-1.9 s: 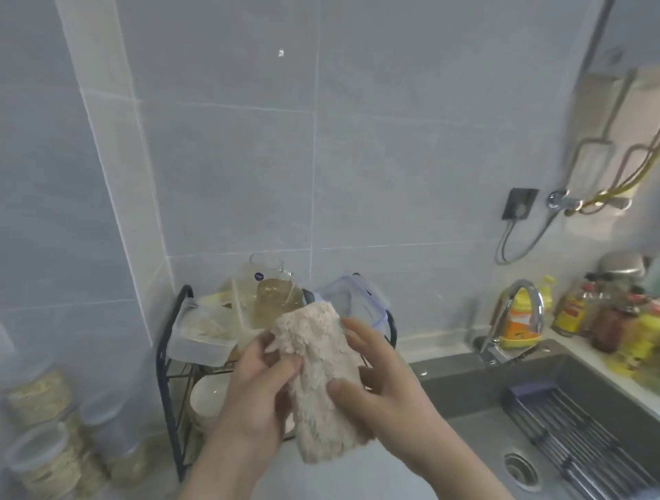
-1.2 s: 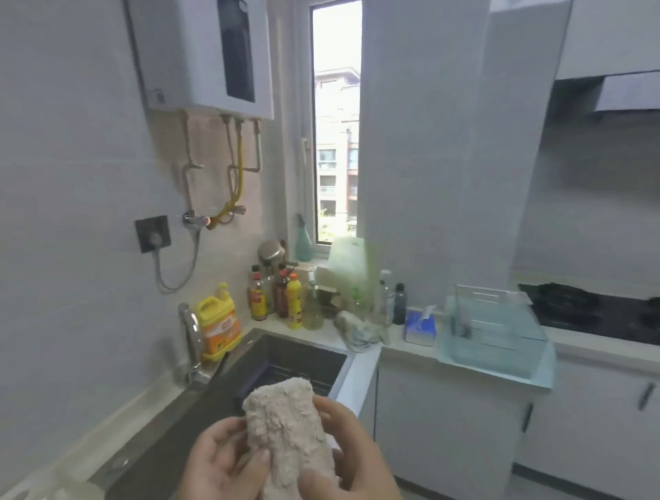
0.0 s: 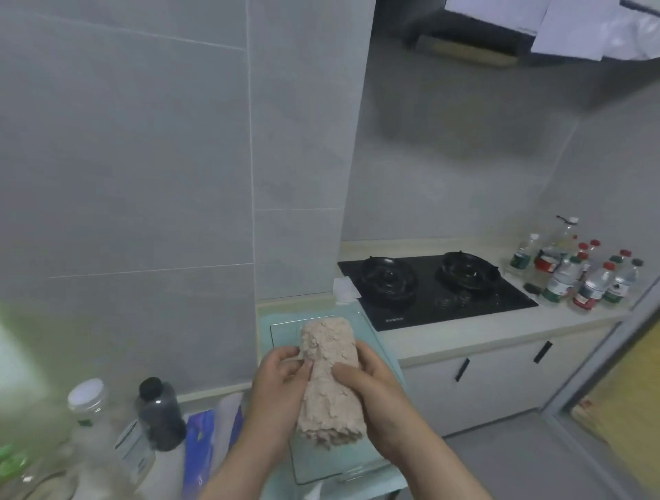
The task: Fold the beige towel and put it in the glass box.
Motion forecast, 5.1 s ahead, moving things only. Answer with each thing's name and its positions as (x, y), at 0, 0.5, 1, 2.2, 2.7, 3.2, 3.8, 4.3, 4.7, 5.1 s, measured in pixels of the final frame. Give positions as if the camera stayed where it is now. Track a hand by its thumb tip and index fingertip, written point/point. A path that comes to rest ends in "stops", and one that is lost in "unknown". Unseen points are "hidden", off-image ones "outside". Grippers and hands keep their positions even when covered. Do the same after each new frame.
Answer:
beige towel: (330, 381) (339, 354) (309, 353) (309, 359) (324, 360) (327, 368) hidden hidden hidden hidden
left hand: (310, 361)/(305, 352) (334, 343)/(344, 349) (308, 348)/(312, 354) (306, 355)/(298, 350) (329, 329)/(314, 331) (285, 365)/(273, 352) outside unknown
right hand: (331, 377)/(327, 347) (325, 356)/(328, 356) (296, 354)/(299, 366) (309, 346)/(294, 363) (311, 362)/(311, 372) (332, 327)/(324, 323) (308, 448)/(269, 427) unknown

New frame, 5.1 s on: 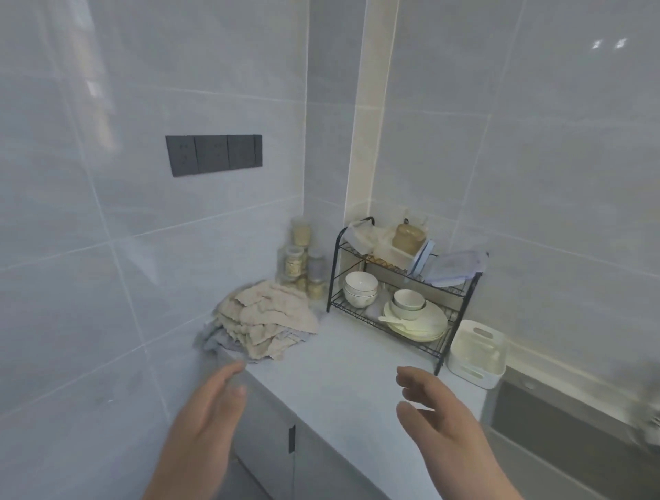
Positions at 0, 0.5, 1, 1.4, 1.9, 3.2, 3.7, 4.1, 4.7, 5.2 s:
beige towel: (270, 307) (270, 307) (270, 307) (278, 303) (282, 299) (342, 392) (341, 390) (347, 379) (355, 381) (338, 383)
left hand: (240, 395)/(253, 360) (291, 299)/(288, 286) (275, 298)/(276, 300) (263, 327)/(267, 321) (267, 300)/(273, 297) (338, 335)/(341, 326) (315, 385)/(341, 363) (337, 351)/(344, 345) (341, 325)/(343, 325) (315, 338)/(316, 344)
right hand: (397, 406)/(392, 375) (364, 294)/(362, 284) (316, 292)/(315, 284) (310, 327)/(307, 317) (316, 311)/(312, 311) (393, 370)/(404, 361) (350, 408)/(370, 379) (362, 381)/(376, 366) (415, 364)/(412, 361) (396, 395)/(395, 393)

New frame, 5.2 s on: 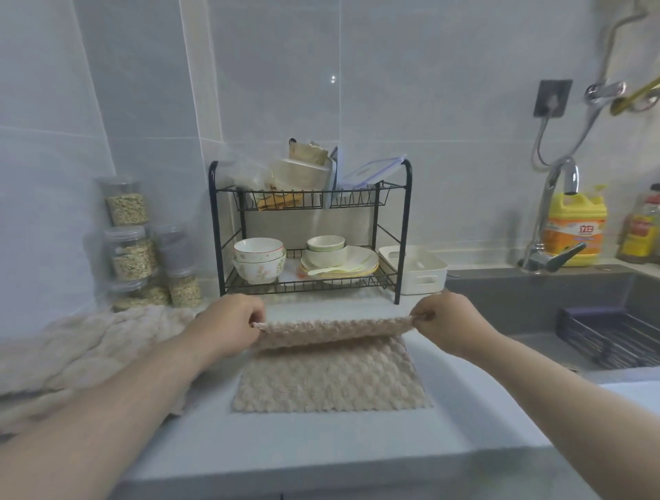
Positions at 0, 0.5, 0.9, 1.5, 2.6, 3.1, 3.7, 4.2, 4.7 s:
beige towel: (332, 361) (335, 377) (334, 379) (338, 376) (307, 367) (296, 382) (296, 382) (299, 391) (306, 388)
left hand: (250, 327)/(260, 331) (236, 388)/(245, 385) (261, 370)/(257, 381) (292, 365)/(297, 350) (299, 336)/(293, 330) (265, 361)/(271, 363) (266, 351)/(265, 338) (291, 373)/(298, 339) (299, 367)/(286, 371)
right hand: (419, 315)/(411, 318) (428, 394)/(422, 392) (417, 375)/(408, 378) (388, 346)/(394, 350) (323, 312)/(318, 302) (321, 355)/(311, 342) (329, 341)/(325, 331) (302, 372)/(308, 352) (328, 377)/(353, 377)

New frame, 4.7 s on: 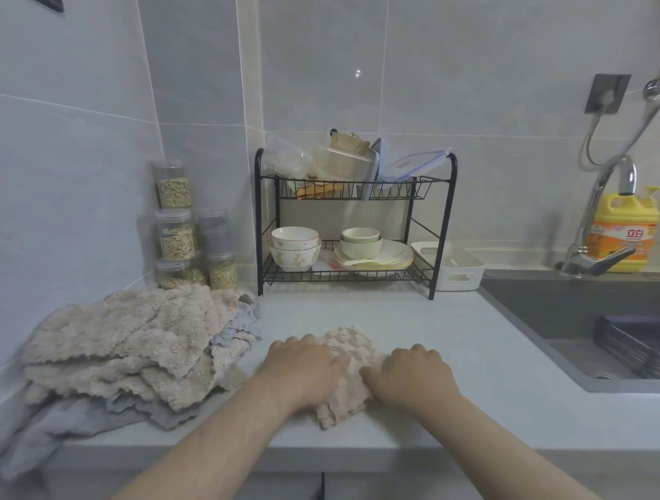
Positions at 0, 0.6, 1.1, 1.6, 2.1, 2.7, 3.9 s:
beige towel: (349, 373) (352, 339) (360, 345) (357, 355) (359, 348) (363, 298) (411, 96)
left hand: (344, 353)/(328, 357) (328, 334)/(330, 329) (326, 346)/(339, 329) (338, 354)/(332, 331) (335, 363)/(331, 329) (335, 283)/(342, 287) (395, 102)/(408, 74)
right hand: (372, 364)/(394, 367) (384, 330)/(381, 329) (392, 350)/(379, 331) (384, 339)/(384, 324) (382, 350)/(389, 330) (382, 303)/(391, 298) (411, 95)/(417, 74)

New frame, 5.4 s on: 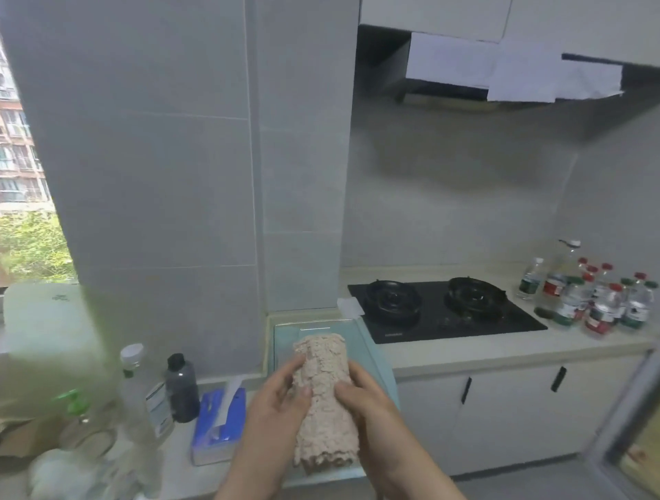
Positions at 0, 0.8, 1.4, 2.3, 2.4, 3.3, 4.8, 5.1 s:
beige towel: hidden (313, 359) (305, 363) (298, 357) (299, 358) (299, 356) (305, 372) (305, 372)
beige towel: (325, 400) (345, 351) (331, 358) (316, 361) (317, 368) (312, 366) (323, 374) (323, 374)
left hand: (309, 390)/(312, 360) (322, 386)/(325, 388) (322, 384)/(317, 361) (317, 369)/(309, 348) (322, 377)/(309, 358) (317, 357)/(295, 342) (274, 290)/(282, 292) (269, 305)/(267, 303)
right hand: (331, 395)/(324, 362) (344, 344)/(343, 336) (328, 359)/(334, 352) (317, 353)/(309, 362) (321, 358)/(318, 351) (312, 366)/(302, 364) (322, 283)/(316, 281) (315, 285)/(301, 281)

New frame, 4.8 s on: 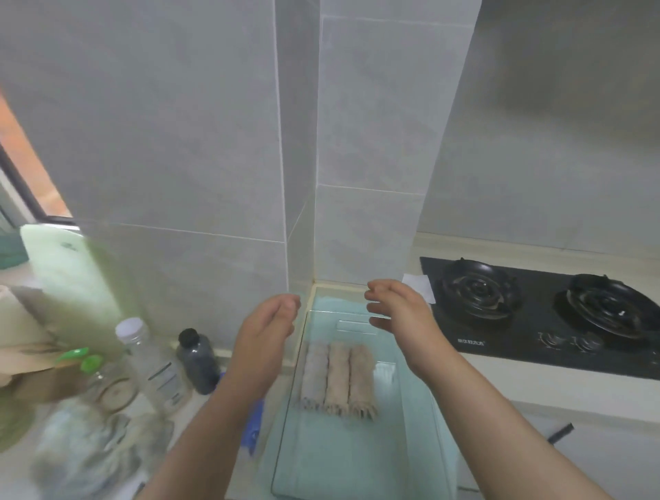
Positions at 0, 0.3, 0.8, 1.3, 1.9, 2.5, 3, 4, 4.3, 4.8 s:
left hand: (293, 301)/(306, 302) (241, 379)/(252, 356) unknown
right hand: (375, 292)/(366, 288) (351, 326)/(332, 303) outside unknown

